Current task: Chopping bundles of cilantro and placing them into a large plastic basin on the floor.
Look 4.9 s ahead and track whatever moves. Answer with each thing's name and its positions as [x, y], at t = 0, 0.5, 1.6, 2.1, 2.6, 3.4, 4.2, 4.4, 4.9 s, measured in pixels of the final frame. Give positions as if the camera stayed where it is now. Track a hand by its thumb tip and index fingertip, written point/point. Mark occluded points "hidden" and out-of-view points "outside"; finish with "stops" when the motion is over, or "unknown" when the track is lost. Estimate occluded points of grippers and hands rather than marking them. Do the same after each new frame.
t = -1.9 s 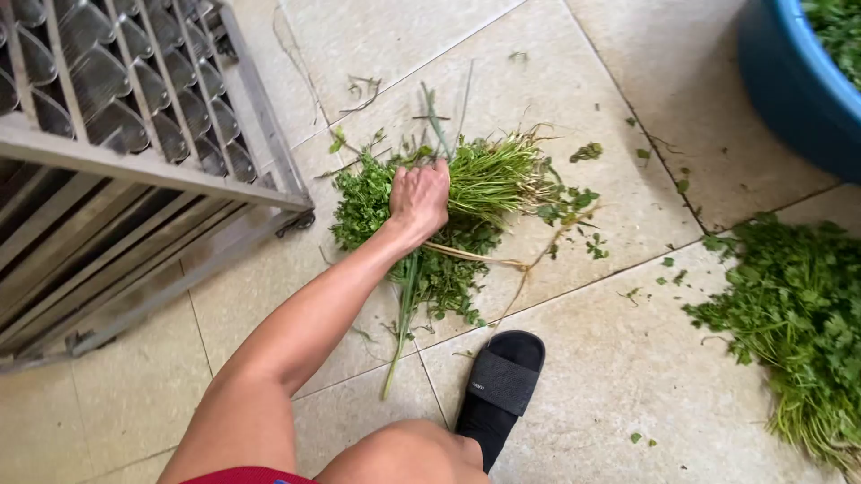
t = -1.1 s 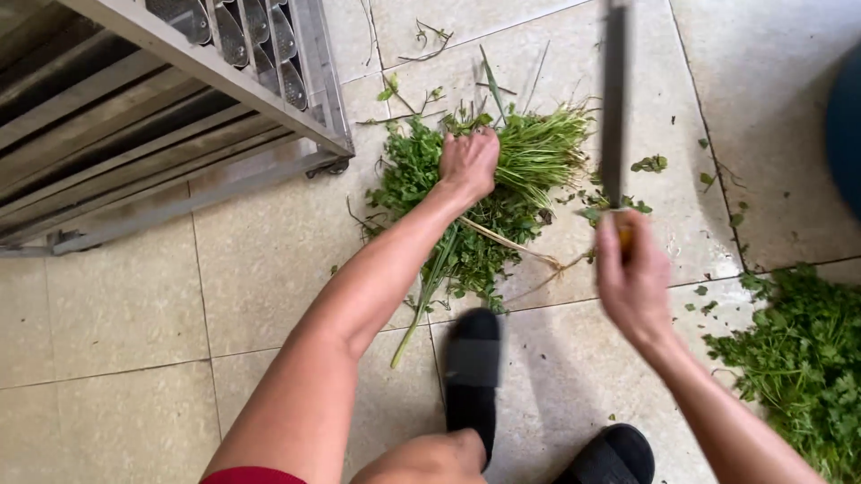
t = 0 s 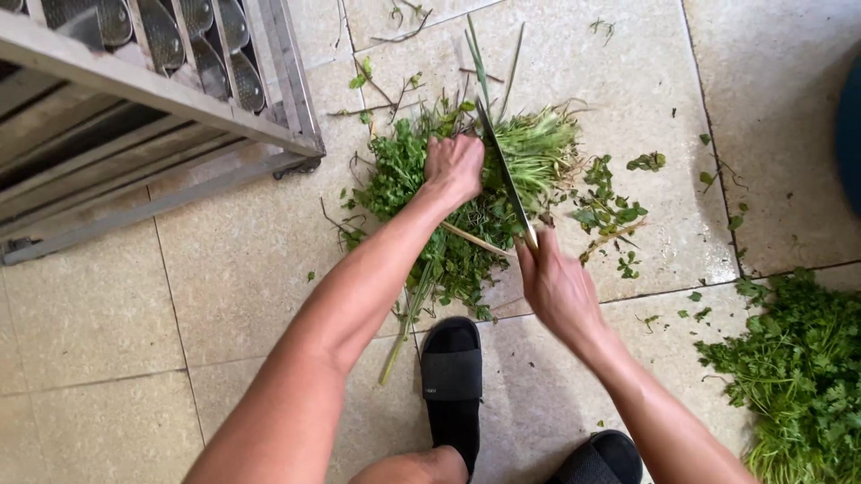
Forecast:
leafy cilantro bunch: [447, 167] [434, 170] [436, 183] [439, 199] [394, 188] [409, 210] [457, 197] [520, 186] hidden
knife with wooden handle: [515, 202] [519, 214] [641, 205] [641, 205] [641, 205] [641, 205] [626, 198] [711, 185] outside
left hand: [454, 167]/[464, 171] [453, 171]/[462, 167] [480, 175]/[442, 114] [454, 185]/[430, 115] [422, 150]/[408, 110] [430, 187]/[404, 122] [489, 196]/[465, 126] [558, 185]/[536, 91] unknown
right hand: [524, 248]/[538, 248] [522, 256]/[535, 250] [559, 202]/[554, 166] [504, 184]/[511, 199] [539, 165]/[535, 192] [517, 164]/[508, 163] [627, 249]/[648, 240] [696, 264]/[728, 242] outside

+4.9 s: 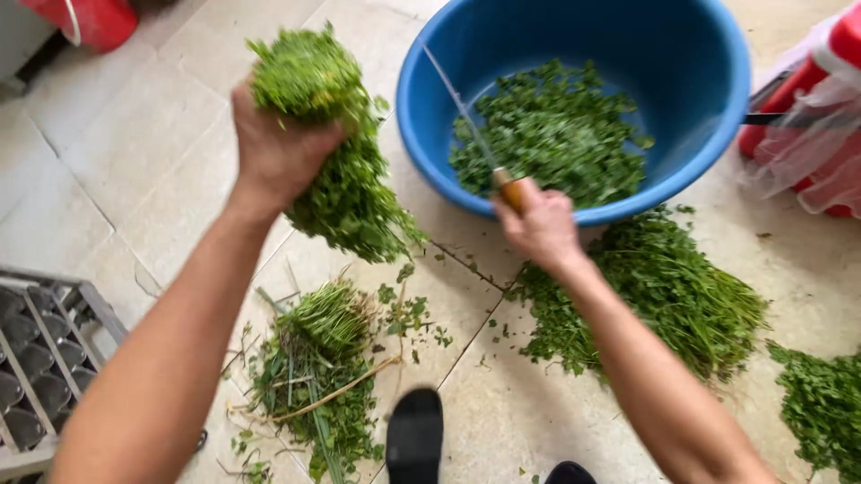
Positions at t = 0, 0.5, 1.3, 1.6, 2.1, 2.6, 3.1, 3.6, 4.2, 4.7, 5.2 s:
leafy cilantro bunch: [330, 145] [457, 81] [552, 90] [557, 100] [556, 107] [529, 105] [540, 107] [550, 114] [549, 115] [549, 115] [538, 119]
knife with wooden handle: [484, 151] [738, 176] [754, 226] [754, 226] [754, 226] [754, 226] [803, 340] [840, 234] [576, 123] [569, 128] [562, 140]
left hand: [356, 110]/[329, 69] [494, 52]/[494, 18] [580, 97]/outside [577, 92]/outside [563, 120]/[598, 74] [548, 110]/[561, 106] [548, 112]/[552, 101] [553, 128]/[548, 115] [557, 131]/[554, 117] [557, 131]/[551, 119] [552, 133]/[546, 118]
right hand: [492, 207]/[506, 197] [709, 241]/[725, 246] [546, 94]/outside [568, 56]/[658, 7] [581, 55]/[663, 24] [576, 31]/[622, 24] [799, 391]/[829, 381] [778, 238]/[753, 268] [567, 118]/[579, 114] [562, 132]/[574, 131] [554, 143]/[565, 142]

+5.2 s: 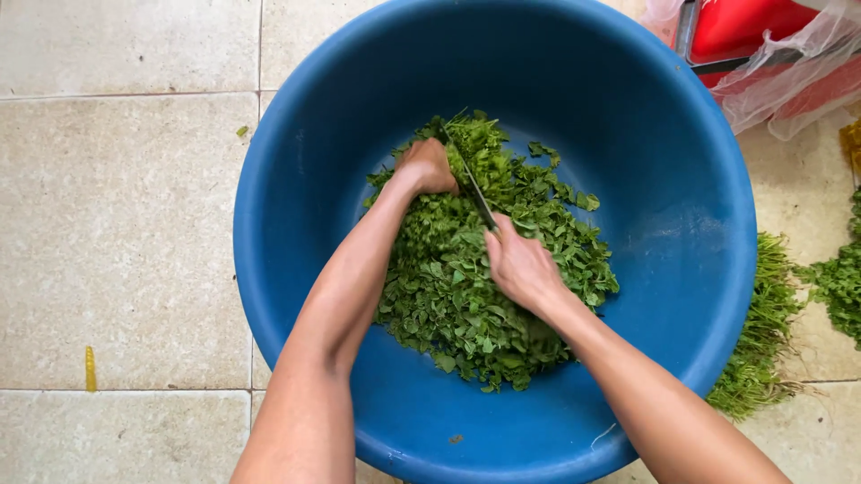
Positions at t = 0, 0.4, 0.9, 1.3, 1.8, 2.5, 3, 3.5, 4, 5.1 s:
leafy cilantro bunch: [430, 181] [429, 190] [406, 189] [481, 234] [494, 248] [463, 219] [465, 144] [455, 157] [461, 150] [409, 169]
knife with wooden handle: [482, 204] [480, 215] [528, 181] [516, 162] [491, 126] [491, 126] [543, 194] [521, 168] [515, 191] [540, 200]
left hand: [459, 192]/[437, 173] [456, 175]/[441, 156] [435, 175]/[421, 145] [503, 222]/[446, 90] [524, 288]/[445, 138] [493, 224]/[502, 200] [474, 172]/[458, 158] [469, 176]/[453, 163] [465, 164]/[454, 159] [436, 180]/[423, 165]
right hand: [487, 235]/[492, 215] [486, 247]/[492, 224] [543, 231]/[541, 189] [453, 224]/[525, 107] [471, 194]/[503, 114] [475, 138]/[498, 102] [550, 229]/[562, 197] [521, 207]/[530, 181] [510, 226]/[516, 199] [526, 245]/[539, 202]

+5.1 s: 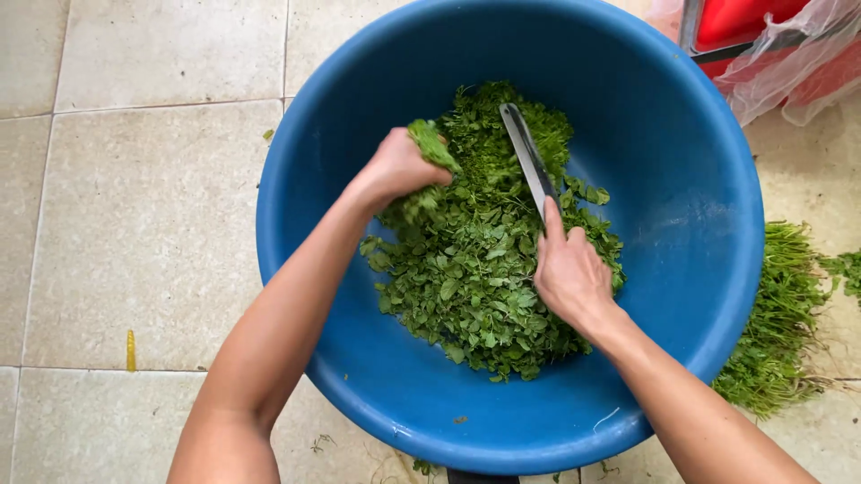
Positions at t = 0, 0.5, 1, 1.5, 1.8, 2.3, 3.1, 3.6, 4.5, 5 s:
leafy cilantro bunch: [424, 168] [506, 239] [485, 215] [484, 142] [483, 144] [483, 144] [481, 140] [416, 129] hidden hidden
knife with wooden handle: [542, 191] [560, 201] [560, 201] [549, 205] [556, 213] [522, 159] [512, 176] [528, 184] outside outside
large blue plastic basin: [510, 233] [510, 233] [510, 233] [510, 233] [510, 233] [510, 233] [510, 233] [510, 233] [510, 233] [595, 272]
left hand: [449, 178]/[437, 164] [532, 258]/[490, 140] [508, 229]/[513, 210] [479, 173]/[468, 169] [473, 176]/[465, 170] [476, 178]/[465, 168] [478, 173]/[469, 158] [440, 161]/[416, 149] [627, 253]/[660, 195] [622, 334]/[610, 311]
right hand: [538, 241]/[552, 199] [489, 204]/[511, 159] [487, 142]/[499, 110] [543, 250]/[557, 190] [549, 246]/[570, 198] [530, 197]/[541, 164] [515, 211]/[519, 186] [527, 215]/[531, 188] outside outside

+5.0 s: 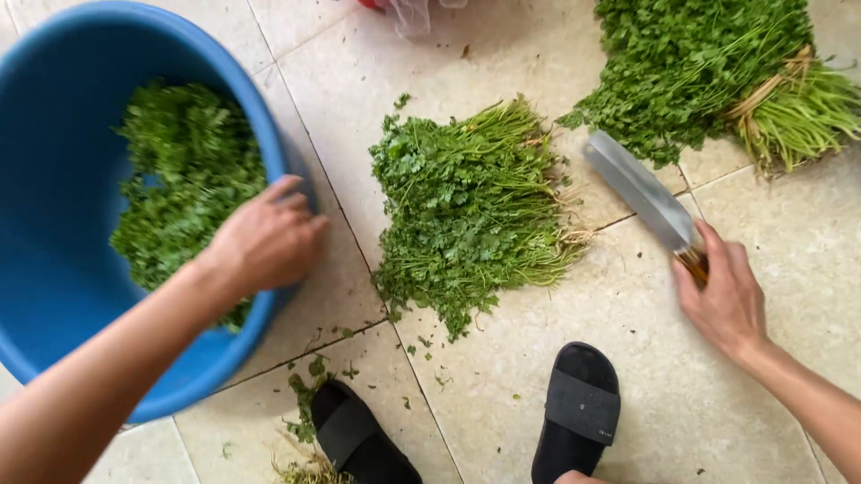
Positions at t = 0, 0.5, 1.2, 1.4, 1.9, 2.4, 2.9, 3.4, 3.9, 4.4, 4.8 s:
knife with wooden handle: [670, 226] [780, 136] stops
large blue plastic basin: [121, 212] [161, 197] stops
cilantro bunch with roots: [474, 208] [505, 216] [496, 211] [508, 205] [537, 200] [542, 203] [547, 208] [524, 228] [493, 230] [527, 212] [544, 202]
left hand: [314, 247]/[306, 234] [530, 156]/[490, 111] [536, 179]/[501, 142] [530, 169]/[509, 144] [514, 171]/[519, 170] [516, 174]/[541, 173] [519, 173]/[547, 169] [495, 189]/[530, 185] [457, 197]/[498, 176] [508, 202]/[507, 178] [568, 202]/[566, 182]
right hand: [676, 266]/[701, 218] [649, 283]/[644, 275] [549, 187]/[542, 179] [560, 163]/[548, 160] [588, 140]/[562, 162] [592, 128]/[606, 90] [597, 145]/[569, 132] [612, 77]/[592, 68] [591, 103]/[581, 91] [543, 149]/[518, 167] [535, 173]/[528, 146]

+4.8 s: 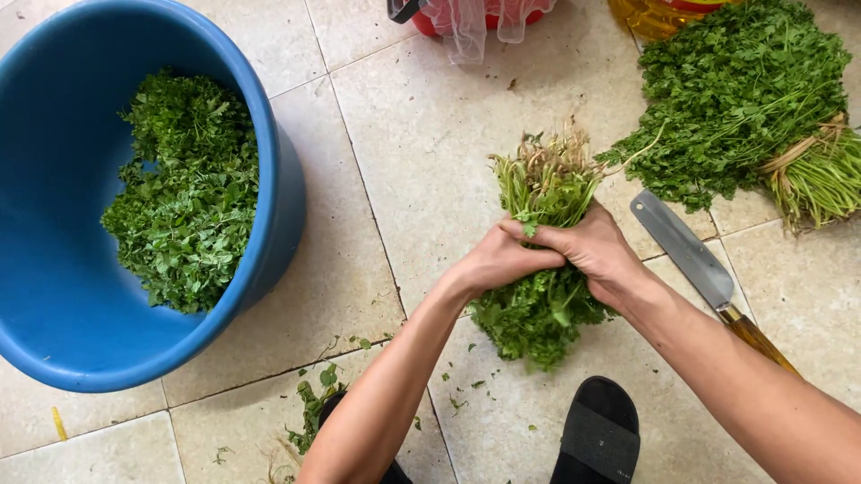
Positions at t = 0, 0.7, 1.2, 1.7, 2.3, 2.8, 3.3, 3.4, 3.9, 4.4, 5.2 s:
knife with wooden handle: [716, 289] [716, 289] [716, 289] [716, 289] [644, 333] [614, 352] [669, 329] [647, 315] [392, 181] [406, 175] [401, 179]
cilantro bunch with roots: [545, 249] [512, 244] [370, 240] [194, 330] outside [317, 392] [432, 199] [434, 196] [433, 193] [430, 199] [428, 203]
left hand: [560, 259]/[566, 235] [540, 261]/[536, 200] [386, 248]/[376, 209] [188, 388]/[203, 318] outside [333, 397]/[327, 356] [468, 208]/[448, 180] [466, 203]/[450, 177] [460, 196]/[454, 178] [450, 193]/[442, 173] [455, 201]/[449, 194]
right hand: [519, 228]/[525, 196] [493, 204]/[489, 180] [392, 190]/[417, 133] [493, 220]/[519, 185] [334, 458]/[318, 437] [658, 312]/[666, 291] [699, 354]/[711, 316] [672, 330]/[683, 298] [493, 223]/[500, 196] [497, 230]/[499, 203] [501, 245]/[502, 216]

